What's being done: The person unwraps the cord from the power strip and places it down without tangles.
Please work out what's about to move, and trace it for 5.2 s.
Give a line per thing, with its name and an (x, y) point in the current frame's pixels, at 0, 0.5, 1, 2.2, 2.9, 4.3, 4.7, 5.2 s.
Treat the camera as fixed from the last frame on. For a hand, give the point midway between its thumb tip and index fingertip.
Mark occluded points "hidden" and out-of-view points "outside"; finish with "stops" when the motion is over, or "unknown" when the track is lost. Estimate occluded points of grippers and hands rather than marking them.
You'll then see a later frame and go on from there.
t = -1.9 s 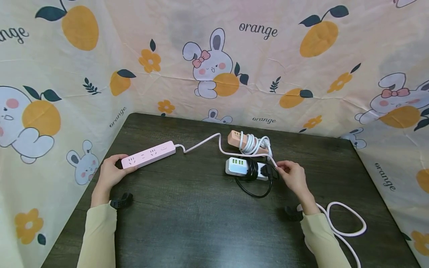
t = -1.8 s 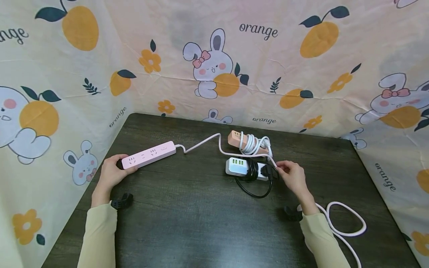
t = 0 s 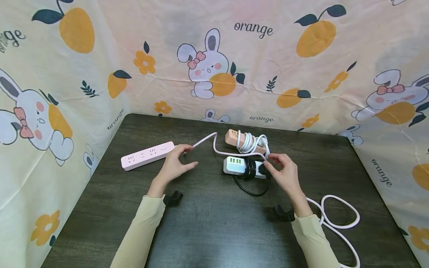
white power strip with black cord: (245, 167) (245, 167) (245, 167) (245, 166) (246, 167) (236, 168) (237, 158) (236, 152)
left hand: (194, 156) (208, 161) (218, 164) (230, 164) (235, 166) (224, 169) (223, 161) (221, 155)
right hand: (267, 159) (265, 161) (264, 162) (262, 162) (262, 164) (260, 161) (262, 153) (261, 150)

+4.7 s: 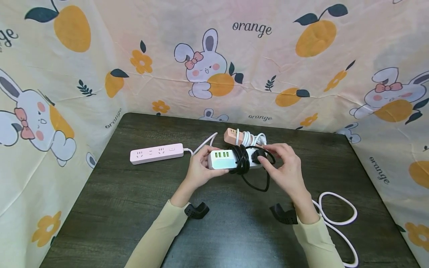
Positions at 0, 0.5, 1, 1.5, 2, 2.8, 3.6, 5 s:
white power strip with black cord: (237, 159) (235, 152) (235, 151) (235, 150) (236, 150) (237, 152) (238, 155) (225, 144)
left hand: (222, 161) (221, 155) (221, 154) (221, 153) (222, 153) (224, 155) (225, 159) (208, 149)
right hand: (262, 153) (261, 150) (259, 145) (260, 142) (258, 142) (260, 146) (261, 153) (277, 167)

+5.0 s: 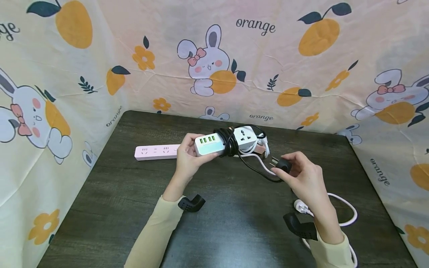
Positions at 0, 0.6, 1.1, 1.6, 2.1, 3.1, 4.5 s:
white power strip with black cord: (226, 141) (217, 140) (214, 139) (219, 142) (223, 144) (224, 146) (227, 151)
left hand: (209, 146) (198, 143) (194, 143) (199, 145) (203, 147) (204, 148) (207, 151)
right hand: (277, 165) (311, 168) (312, 180) (284, 195) (279, 199) (268, 175) (268, 147)

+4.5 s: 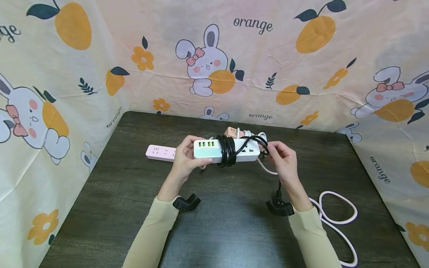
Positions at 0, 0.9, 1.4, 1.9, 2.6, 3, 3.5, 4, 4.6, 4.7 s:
white power strip with black cord: (227, 150) (220, 148) (214, 142) (200, 128) (195, 127) (199, 130) (202, 131) (205, 133) stops
left hand: (207, 151) (199, 149) (195, 145) (180, 134) (175, 134) (178, 135) (181, 136) stops
right hand: (267, 147) (280, 145) (313, 160) (291, 182) (276, 182) (271, 181) (254, 168) (219, 149) (210, 152) (213, 151)

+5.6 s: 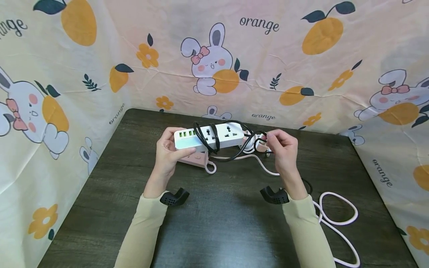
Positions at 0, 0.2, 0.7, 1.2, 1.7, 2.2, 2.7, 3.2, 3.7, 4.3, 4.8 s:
white power strip with black cord: (209, 138) (208, 133) (208, 139) (208, 139) (202, 129) (200, 129) (201, 128) (201, 129) (204, 130) (205, 132) (206, 133)
left hand: (189, 141) (186, 139) (186, 142) (188, 142) (181, 134) (179, 134) (180, 134) (181, 134) (183, 135) stops
right hand: (264, 137) (254, 152) (264, 129) (308, 122) (314, 154) (288, 181) (265, 195) (257, 201) (223, 175) (197, 173) (224, 149)

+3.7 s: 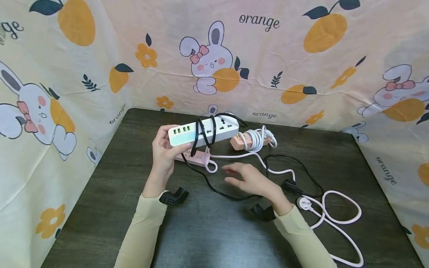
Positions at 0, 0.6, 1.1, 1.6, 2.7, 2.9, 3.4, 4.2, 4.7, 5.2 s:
white power strip with black cord: (204, 131) (205, 133) (206, 134) (206, 135) (200, 133) (199, 133) (195, 133) (191, 133) (169, 125) (173, 125)
left hand: (183, 137) (184, 138) (185, 139) (184, 140) (179, 139) (178, 139) (174, 139) (172, 138) (150, 132) (154, 133)
right hand: (224, 175) (197, 174) (224, 149) (243, 139) (289, 136) (315, 133) (360, 145) (403, 155) (379, 158) (340, 162)

